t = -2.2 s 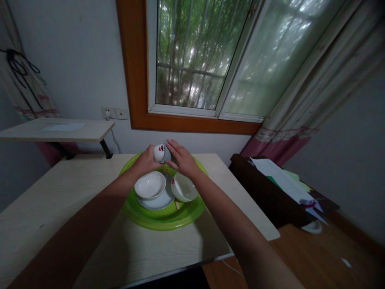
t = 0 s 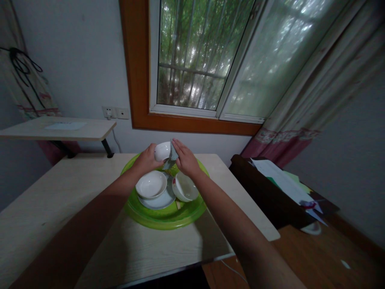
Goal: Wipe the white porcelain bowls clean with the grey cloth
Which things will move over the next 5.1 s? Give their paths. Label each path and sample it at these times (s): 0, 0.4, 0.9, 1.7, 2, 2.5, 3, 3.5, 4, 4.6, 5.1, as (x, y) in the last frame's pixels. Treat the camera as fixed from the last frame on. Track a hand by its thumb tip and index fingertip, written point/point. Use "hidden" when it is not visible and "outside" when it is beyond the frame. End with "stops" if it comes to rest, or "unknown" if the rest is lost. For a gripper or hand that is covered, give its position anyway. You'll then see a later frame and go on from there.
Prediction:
left hand: (164, 161)/(159, 149) (164, 163)/(160, 151) (162, 156)/(154, 146) (162, 155)/(151, 147) (161, 156)/(152, 146) (160, 155)/(151, 147) (162, 157)/(153, 147) (163, 161)/(156, 150) (162, 164)/(162, 152) stops
right hand: (177, 158)/(171, 142) (174, 161)/(166, 146) (178, 158)/(173, 142) (176, 160)/(168, 145) (177, 160)/(170, 145) (175, 161)/(168, 147) (177, 159)/(174, 143) (169, 162)/(176, 143) (174, 163)/(172, 147) (172, 163)/(169, 146) (174, 161)/(167, 149)

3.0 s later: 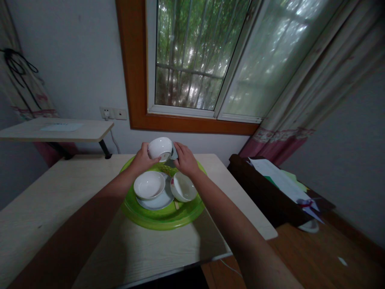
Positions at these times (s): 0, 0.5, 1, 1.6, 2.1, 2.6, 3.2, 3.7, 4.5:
left hand: (160, 158)/(151, 148) (161, 162)/(154, 151) (160, 164)/(160, 152) (160, 163)/(159, 153) (161, 162)/(157, 151) stops
right hand: (175, 159)/(173, 143) (168, 162)/(174, 143) (172, 164)/(170, 147) (171, 163)/(167, 146) (172, 162)/(165, 150) (172, 161)/(166, 150) (172, 162)/(165, 150) (171, 161)/(167, 146) (173, 158)/(169, 143)

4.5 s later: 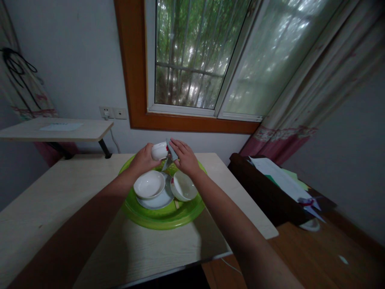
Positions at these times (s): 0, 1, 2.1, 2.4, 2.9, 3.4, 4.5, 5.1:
left hand: (161, 160)/(156, 149) (162, 160)/(154, 148) (160, 161)/(159, 151) (160, 159)/(156, 149) (161, 156)/(151, 147) (160, 155)/(150, 146) (156, 161)/(160, 152) (152, 154)/(152, 144)
right hand: (172, 158)/(169, 142) (168, 161)/(174, 140) (172, 160)/(171, 143) (172, 163)/(164, 145) (174, 160)/(167, 143) (174, 160)/(167, 144) (174, 160)/(171, 152) (172, 162)/(170, 163)

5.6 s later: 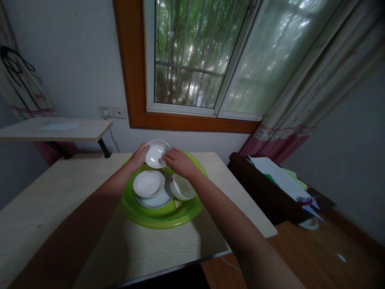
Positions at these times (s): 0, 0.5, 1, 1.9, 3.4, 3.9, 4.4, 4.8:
white bowl with red and black pattern: (158, 153) (159, 153) (158, 153) (162, 161) (162, 168) stops
shallow white porcelain bowl: (149, 185) (149, 185) (149, 185) (148, 187) hidden hidden hidden (156, 151)
grey cloth: (164, 157) (166, 152) (165, 156) (170, 168) (178, 159) (182, 147) (167, 153) (162, 155)
left hand: (150, 145)/(151, 148) (152, 146)/(152, 146) (149, 145)/(149, 146) (153, 167)/(152, 168) unknown
right hand: (166, 165)/(163, 160) (164, 165)/(163, 159) (166, 165)/(165, 165) (171, 168)/(170, 167) (179, 150)/(178, 150) (185, 143)/(193, 143) (161, 168)/(163, 163) (161, 171)/(157, 161)

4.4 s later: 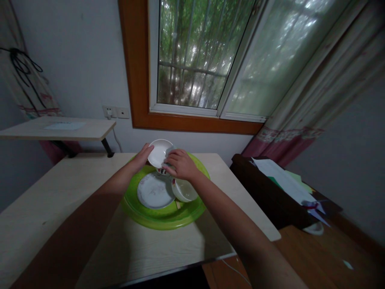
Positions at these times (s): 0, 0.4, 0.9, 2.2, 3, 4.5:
grey cloth: (170, 154) (164, 156) (160, 160) (158, 160) (161, 155) (157, 158)
right hand: (163, 168)/(166, 164) (164, 172)/(160, 161) (161, 174)/(159, 168) (155, 174)/(160, 169) (155, 170)/(162, 158) (159, 167)/(161, 166)

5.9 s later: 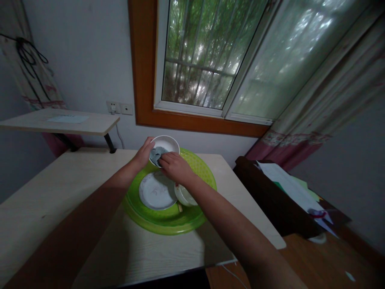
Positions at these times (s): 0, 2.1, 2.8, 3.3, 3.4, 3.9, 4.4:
grey cloth: (158, 155) (162, 155) (155, 160) (163, 157) (163, 158) (159, 156) (166, 150)
right hand: (160, 170)/(159, 163) (160, 166)/(160, 151) (159, 170)/(155, 160) (166, 165)/(163, 162) (167, 164)/(165, 161) (160, 171)/(155, 164) (158, 170)/(159, 155)

